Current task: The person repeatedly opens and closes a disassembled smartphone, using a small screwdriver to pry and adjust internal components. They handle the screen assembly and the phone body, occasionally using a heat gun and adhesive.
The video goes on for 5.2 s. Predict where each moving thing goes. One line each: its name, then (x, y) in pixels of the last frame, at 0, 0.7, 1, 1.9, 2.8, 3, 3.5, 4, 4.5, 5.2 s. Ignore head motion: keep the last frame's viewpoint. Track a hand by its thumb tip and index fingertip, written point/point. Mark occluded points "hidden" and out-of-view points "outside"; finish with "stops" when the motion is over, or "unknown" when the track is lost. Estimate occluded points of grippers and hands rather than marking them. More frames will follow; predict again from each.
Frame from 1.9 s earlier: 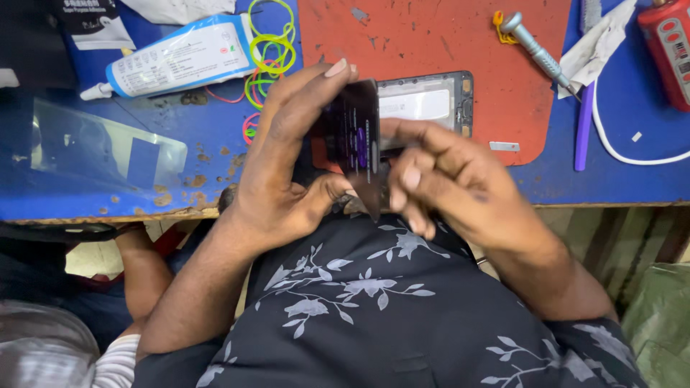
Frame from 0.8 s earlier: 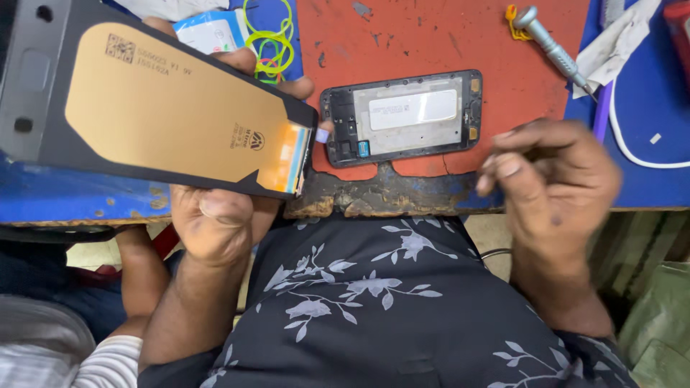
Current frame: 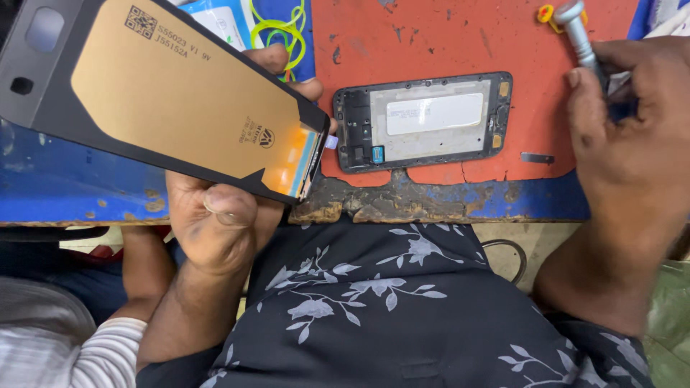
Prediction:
phone screen assembly, black with gold back: (167, 99) (214, 96) (209, 101) (202, 96) (206, 90) (208, 89) (219, 109) (400, 216) (393, 207) (405, 210)
small silver screwdriver with orange band: (588, 56) (581, 162) (565, 164) (459, 214) (470, 213) (464, 211) (499, 208) (500, 222) (489, 210) (483, 211)
left hand: (218, 205)/(241, 70) (169, 170)/(242, 68) (144, 159)/(237, 62) (189, 180)/(245, 83) (190, 175)/(244, 78) (196, 178)/(246, 78) (254, 208)/(263, 84) (389, 229)/(380, 136) (391, 224)/(380, 119) (398, 220)/(390, 125)
right hand: (600, 96)/(603, 82) (536, 145)/(562, 142) (525, 152)/(554, 149) (417, 205)/(429, 183) (424, 205)/(425, 171) (425, 209)/(435, 182) (447, 194)/(461, 183) (434, 209)/(450, 200) (424, 202)/(434, 184) (415, 209)/(435, 183)

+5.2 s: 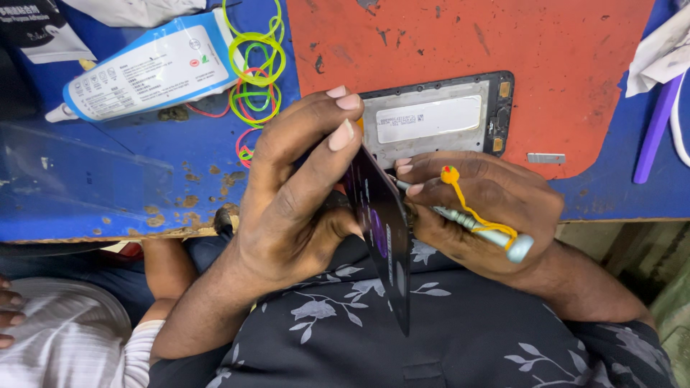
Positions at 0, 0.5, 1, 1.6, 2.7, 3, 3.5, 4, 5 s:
phone screen assembly, black with gold back: (381, 221) (378, 218) (380, 219) (379, 213) (386, 211) (389, 208) (393, 204) (394, 196) (396, 192)
small silver screwdriver with orange band: (464, 220) (463, 218) (462, 219) (469, 210) (468, 211) (462, 213) (465, 210) stops
left hand: (379, 227)/(355, 135) (378, 227)/(353, 132) (378, 228)/(356, 132) (382, 224)/(353, 126) (383, 221)/(355, 123) (382, 220)/(356, 122) (384, 216)/(358, 119) (385, 214)/(357, 112) (386, 214)/(353, 105)
right hand: (404, 210)/(422, 183) (409, 207)/(418, 189) (403, 213)/(416, 189) (413, 199)/(418, 175) (402, 205)/(417, 177) (397, 214)/(417, 178) (401, 208)/(423, 179) (410, 196)/(422, 175) (413, 197)/(427, 173)

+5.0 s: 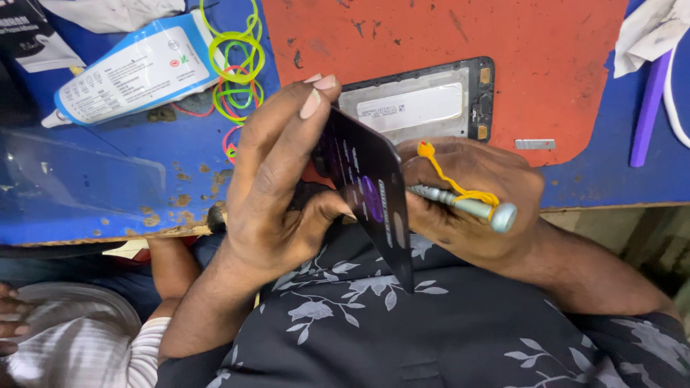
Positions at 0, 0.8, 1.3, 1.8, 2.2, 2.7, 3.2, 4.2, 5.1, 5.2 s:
phone screen assembly, black with gold back: (369, 185) (389, 171) (417, 137) (417, 139) (433, 129) hidden hidden hidden hidden hidden
phone body with battery and circuit board: (402, 110) (402, 110) hidden hidden hidden (326, 119) (300, 129) (295, 161) (306, 159) (309, 159)
small silver screwdriver with orange band: (451, 199) (593, 190) outside outside outside (564, 212) (441, 227) (520, 167) (505, 154) (509, 152)
left hand: (364, 209)/(317, 101) (382, 206)/(337, 102) (367, 181)/(416, 89) (362, 189)/(413, 88) (388, 204)/(399, 91) (292, 247)/(334, 90) (302, 253)/(327, 98) (262, 275)/(363, 137) (264, 272)/(371, 132) (266, 271)/(370, 129)
right hand: (397, 191)/(408, 166) (534, 166)/(566, 147) (672, 146)/outside (652, 150)/outside (675, 156)/outside (505, 232)/(524, 222) (391, 219)/(409, 254) (499, 180)/(499, 164) (487, 164)/(497, 147) (486, 165)/(498, 142)

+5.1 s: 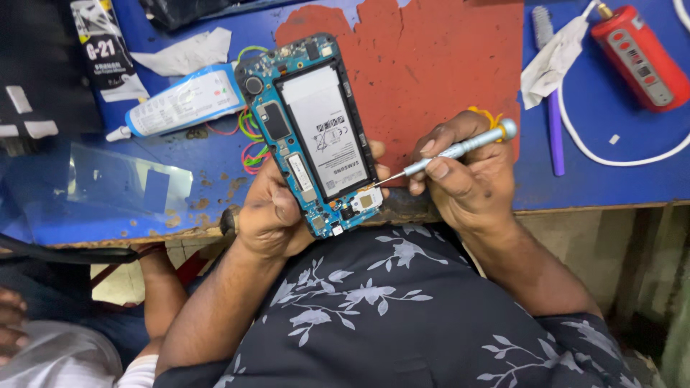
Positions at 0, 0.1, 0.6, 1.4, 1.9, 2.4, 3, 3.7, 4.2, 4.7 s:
phone body with battery and circuit board: (309, 135) (312, 135) (316, 137) (311, 137) (311, 138) (314, 139) hidden hidden hidden (323, 110)
small silver screwdriver with orange band: (447, 154) (450, 153) (451, 157) (448, 160) (449, 160) (453, 160) (515, 139) (519, 144) (522, 143) (432, 161)
left hand: (278, 201)/(352, 132) (279, 200)/(352, 130) (283, 199)/(349, 127) (280, 201)/(345, 127) (282, 202)/(350, 129) (283, 206)/(345, 126) (352, 164)/(271, 90) (340, 161)/(293, 100) (342, 191)/(277, 75) (309, 179)/(326, 104)
right hand: (435, 161)/(442, 151) (436, 162)/(442, 148) (433, 167)/(440, 152) (432, 168)/(438, 153) (434, 168)/(442, 153) (439, 169)/(446, 154) (508, 134)/(509, 133) (514, 138)/(515, 134) (513, 146)/(511, 133) (369, 180)/(399, 177)

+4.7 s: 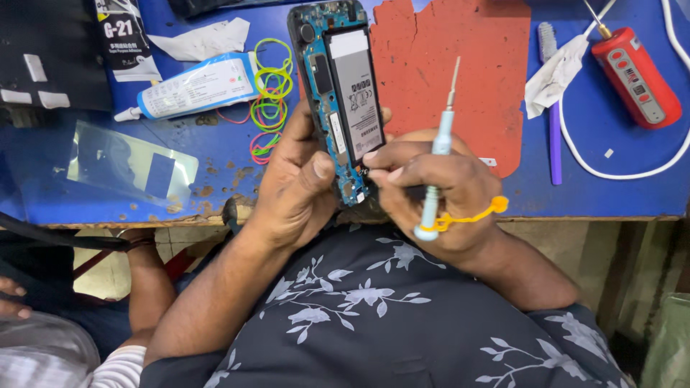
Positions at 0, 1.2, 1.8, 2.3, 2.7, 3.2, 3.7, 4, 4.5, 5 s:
phone screen assembly, black with gold back: hidden (396, 125) (405, 129) (405, 128) (364, 131) (351, 139) (362, 146) stops
phone body with battery and circuit board: (340, 99) hidden hidden hidden (404, 114) stops
small silver screwdriver with orange band: (440, 153) (540, 132) (516, 128) (536, 125) (499, 157) hidden hidden hidden (403, 193) (411, 202)
left hand: (323, 164)/(338, 98) (367, 179)/(388, 96) (371, 177)/(398, 96) (374, 176)/(400, 91) (368, 183)/(329, 86) (353, 187)/(315, 94) (362, 192)/(322, 96) (365, 194)/(326, 95) (364, 193)/(327, 91) (362, 191)/(326, 89)
right hand: (377, 171)/(410, 165) (494, 128)/(516, 124) (472, 136)/(486, 120) (491, 129)/(512, 112) (544, 174)/(488, 124) (362, 187)/(361, 170) (356, 187)/(364, 173) (358, 190)/(356, 173) (378, 199)/(368, 187) (397, 222)/(378, 206)

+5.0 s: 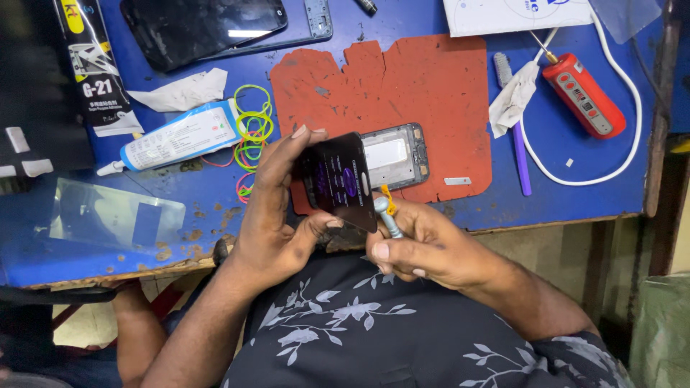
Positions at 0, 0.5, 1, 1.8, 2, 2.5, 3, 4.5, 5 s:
phone screen assembly, black with gold back: (339, 180) (340, 182) (336, 180) (305, 168) (237, 166) (201, 150) (200, 157) (296, 225) (309, 224)
small silver screwdriver with orange band: (392, 226) (394, 215) (398, 211) (412, 208) (449, 196) (461, 190) (443, 189) (403, 229) (405, 230)
left hand: (343, 222)/(301, 133) (345, 223)/(301, 137) (338, 220)/(293, 141) (318, 216)/(262, 141) (290, 220)/(228, 145) (246, 221)/(220, 150) (276, 229)/(227, 154) (314, 217)/(281, 161) (311, 211)/(290, 160)
right hand: (380, 247)/(361, 232) (389, 230)/(406, 250) (399, 222)/(402, 239) (407, 209)/(372, 197) (454, 172)/(426, 197) (514, 158)/(454, 195) (414, 194)/(435, 178) (373, 235)/(380, 215) (374, 238)/(376, 222)

